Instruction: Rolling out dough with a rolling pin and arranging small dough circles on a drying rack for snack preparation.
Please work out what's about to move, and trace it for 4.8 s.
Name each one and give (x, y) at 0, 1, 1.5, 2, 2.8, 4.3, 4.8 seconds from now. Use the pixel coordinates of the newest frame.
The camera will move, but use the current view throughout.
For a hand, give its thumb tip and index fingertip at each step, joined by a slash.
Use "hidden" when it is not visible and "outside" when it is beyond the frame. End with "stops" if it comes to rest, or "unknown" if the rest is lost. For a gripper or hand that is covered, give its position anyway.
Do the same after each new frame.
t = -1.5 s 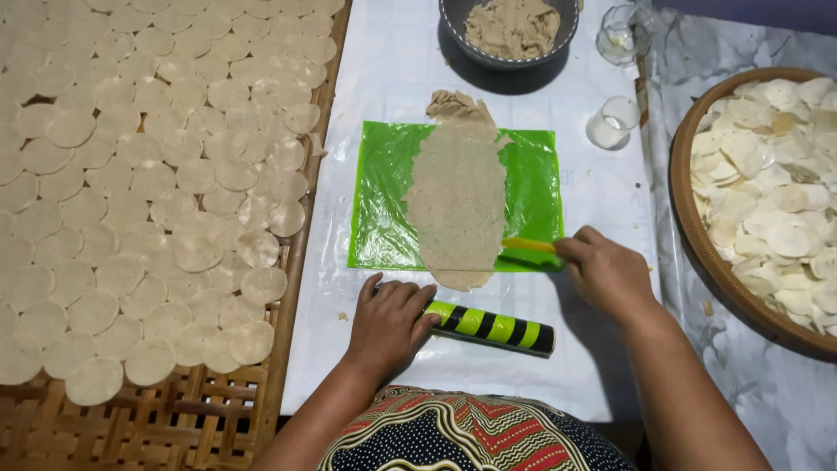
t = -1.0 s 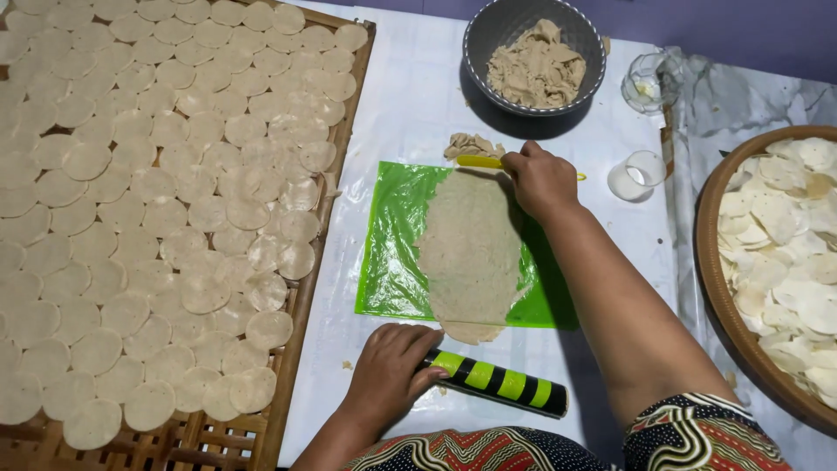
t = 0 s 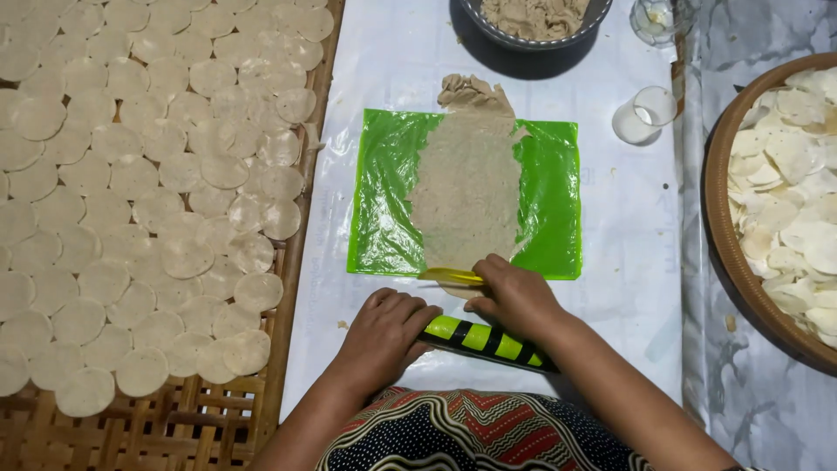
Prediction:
green and black striped rolling pin: (476, 338) (462, 333) (468, 336) (470, 328) (464, 320) (444, 240) (441, 232)
yellow plastic spatula: (471, 279) (449, 226) (491, 204) (605, 223) stops
crumpled dough scrap: (475, 96) (475, 96) (475, 96) (454, 86) (425, 198) (429, 186) (429, 186)
thin dough scrap: (458, 290) (425, 250) (434, 245) (434, 245) hidden hidden hidden
left hand: (425, 346)/(437, 309) (421, 340)/(427, 306) (413, 345)/(422, 307) (412, 338)/(420, 301) (413, 333)/(420, 295) (415, 239)/(406, 206) (404, 220)/(394, 185)
right hand: (473, 307)/(482, 286) (434, 258)/(438, 247) (485, 216)/(492, 214) (480, 112)/(464, 64) (441, 197)/(447, 185) (471, 236)/(481, 219) (464, 226)/(490, 187)

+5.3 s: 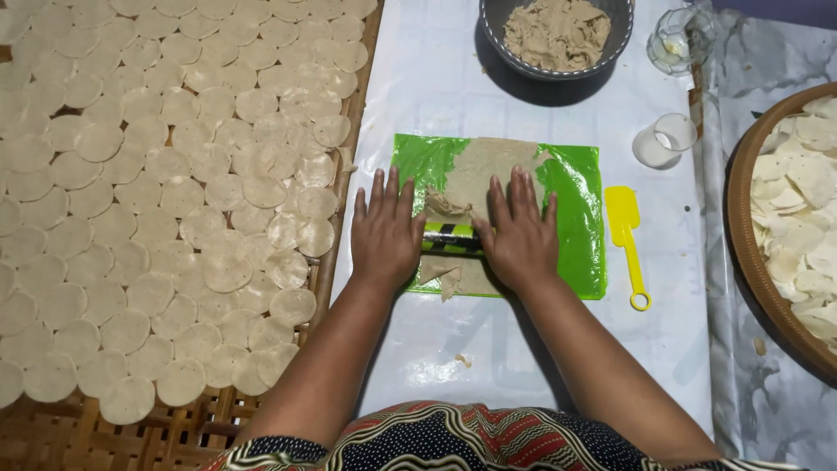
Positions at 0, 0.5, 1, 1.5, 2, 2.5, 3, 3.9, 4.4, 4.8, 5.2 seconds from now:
green and black striped rolling pin: (454, 239) (458, 261) (455, 257) (454, 240) (453, 290) (456, 250) (454, 208) (446, 173) (449, 164) (452, 163) (454, 136)
flattened dough sheet: (481, 203) (492, 227) (489, 215) (467, 212) (484, 213) (479, 217) (466, 232) (454, 204) (460, 215) (457, 207) (465, 209)
left hand: (424, 213)/(411, 181) (421, 271)/(412, 234) (417, 237)/(412, 212) (420, 186)/(399, 154) (409, 301)/(401, 262) (417, 252)/(406, 215) (424, 156)/(407, 132) (414, 137)/(396, 112) (418, 106)/(400, 88) (406, 141)/(391, 119) (411, 80)/(392, 66)
right hand: (473, 219)/(492, 180) (490, 283)/(484, 238) (470, 259)/(495, 226) (478, 195)/(492, 166) (484, 308)/(497, 265) (479, 268)/(502, 232) (476, 175)/(488, 150) (471, 163)/(499, 137) (468, 134)/(486, 113) (471, 162)/(496, 138) (480, 104)/(496, 116)

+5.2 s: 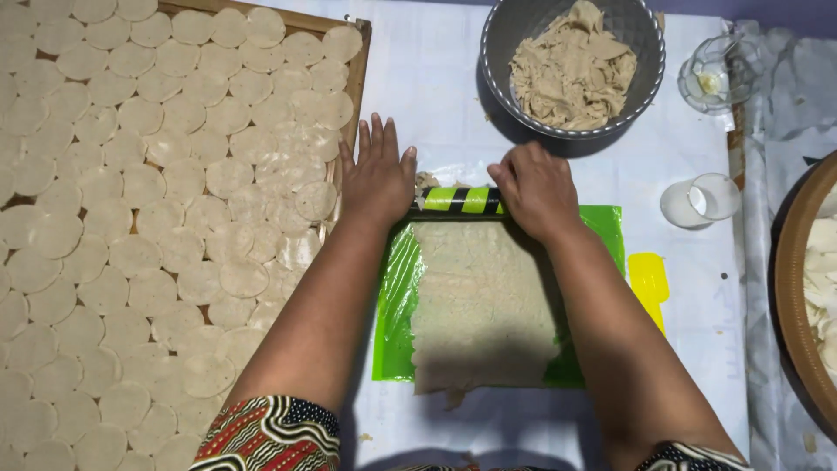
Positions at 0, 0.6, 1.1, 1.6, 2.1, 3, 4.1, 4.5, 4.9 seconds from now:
green and black striped rolling pin: (463, 201) (459, 198) (463, 189) (476, 257) (478, 214) (468, 294) (477, 357) (479, 408) (480, 393)
flattened dough sheet: (479, 290) (476, 291) (484, 287) (476, 284) (478, 283) (479, 320) (477, 294) (495, 304) (494, 312)
left hand: (412, 147)/(389, 125) (410, 222)/(394, 184) (410, 202)/(403, 165) (431, 264)/(408, 222) (416, 192)/(390, 153) (416, 245)/(391, 192) (436, 306)/(417, 263) (435, 406)/(430, 360) (424, 434)/(412, 404)
right hand: (491, 169)/(508, 173) (469, 203)/(503, 155) (515, 213)/(522, 175) (487, 277)/(520, 233) (502, 210)/(524, 179) (511, 313)/(515, 276) (509, 299)/(526, 263) (509, 401)/(525, 356) (655, 318)/(685, 312)

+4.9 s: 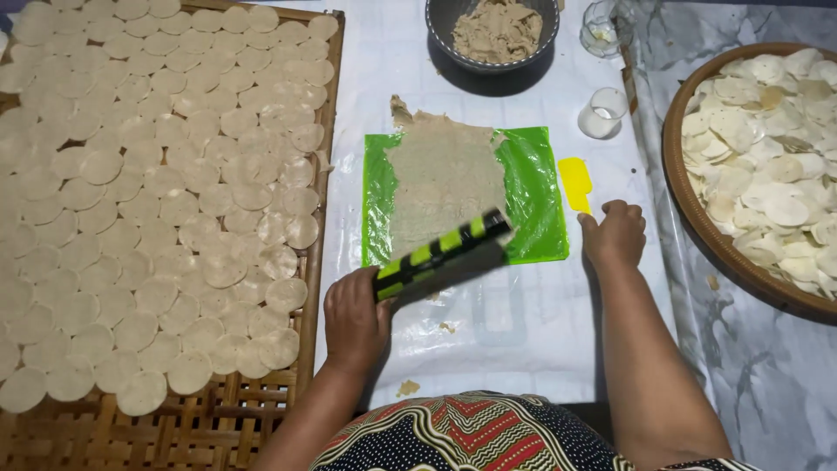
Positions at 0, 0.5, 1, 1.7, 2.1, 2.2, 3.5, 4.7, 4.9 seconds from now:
green and black striped rolling pin: (433, 256) (339, 212) (323, 221) (335, 232) (336, 230) (335, 231) (337, 225) stops
yellow plastic spatula: (581, 204) (466, 262) (450, 268) (459, 126) (436, 122) (453, 121) (435, 35) (408, 156) (400, 177)
ragged dough strip: hidden (415, 119) (415, 119) (415, 119) (415, 119) (415, 119) (429, 72) (397, 177) (382, 195)
left hand: (389, 299)/(377, 267) (358, 290)/(360, 257) (364, 291)/(359, 259) (377, 293)/(363, 258) (373, 291)/(362, 257) (371, 292)/(361, 258) (373, 285)/(362, 251) stops
right hand: (583, 217)/(606, 211) (484, 273)/(476, 270) (467, 264)/(456, 268) (477, 132)/(466, 127) (441, 129)/(442, 123) (456, 128)/(459, 124) (424, 66)/(424, 45) (390, 168)/(402, 154) (393, 181)/(405, 171)

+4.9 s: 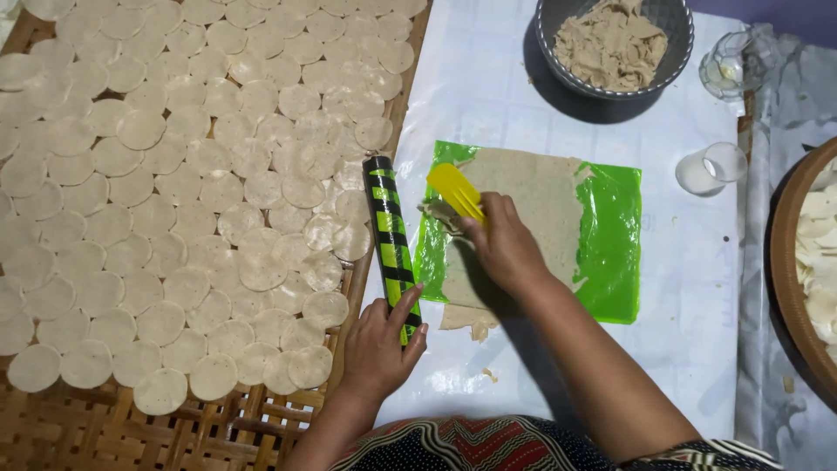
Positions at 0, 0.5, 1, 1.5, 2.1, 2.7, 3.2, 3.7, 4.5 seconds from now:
green and black striped rolling pin: (394, 247) (390, 251) (387, 257) (387, 260) (413, 250) (489, 231) (484, 208) (480, 270) (478, 226)
yellow plastic spatula: (469, 205) (541, 357) (492, 305) (484, 231) (654, 321) (657, 338) stops
flattened dough sheet: (526, 222) (526, 222) (526, 222) (526, 222) (526, 222) (503, 203) (487, 242) (507, 234) (483, 255)
flat dough strip: (469, 319) (469, 319) (466, 283) (458, 233) hidden hidden hidden hidden hidden
left hand: (422, 326)/(416, 284) (420, 333)/(416, 289) (415, 339)/(414, 294) (416, 340)/(412, 294) (413, 329)/(385, 288) (446, 200)/(437, 175) (436, 150)/(428, 117) (426, 250)/(412, 213) (418, 200)/(409, 166)
right hand: (467, 216)/(478, 202) (547, 359)/(551, 374) (499, 326)/(493, 323) (497, 272)/(488, 223) (631, 326)/(652, 299) (489, 247)/(486, 210) (480, 169)/(491, 147) (479, 292)/(486, 244) (464, 250)/(482, 204)

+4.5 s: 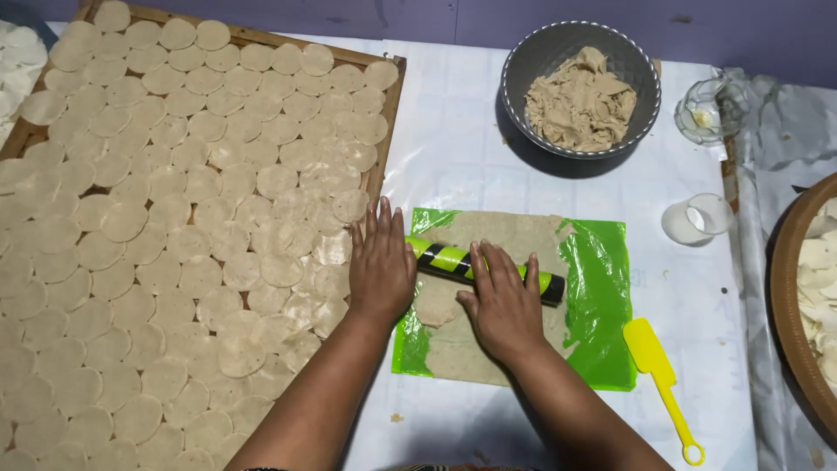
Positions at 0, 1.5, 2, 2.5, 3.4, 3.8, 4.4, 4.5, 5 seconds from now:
green and black striped rolling pin: (471, 268) (470, 246) (464, 274) (462, 289) (460, 330) (466, 348) (465, 399) (469, 373) (462, 275)
flattened dough sheet: (477, 298) (482, 293) (475, 301) (478, 319) (482, 293) (481, 302) (495, 313) (493, 306) (468, 300)
left hand: (408, 247)/(398, 212) (416, 172)/(395, 148) (415, 241)/(397, 208) (414, 217)/(388, 189) (415, 316)/(394, 280) (423, 294)/(405, 255) (431, 420)/(421, 368) (429, 394)/(423, 351) (434, 231)/(420, 197)
right hand: (458, 293)/(473, 245) (471, 227)/(479, 206) (475, 264)/(498, 228) (474, 225)/(486, 198) (470, 319)/(486, 282) (487, 300)/(492, 266) (496, 415)/(480, 376) (510, 387)/(490, 351) (473, 238)/(488, 208)

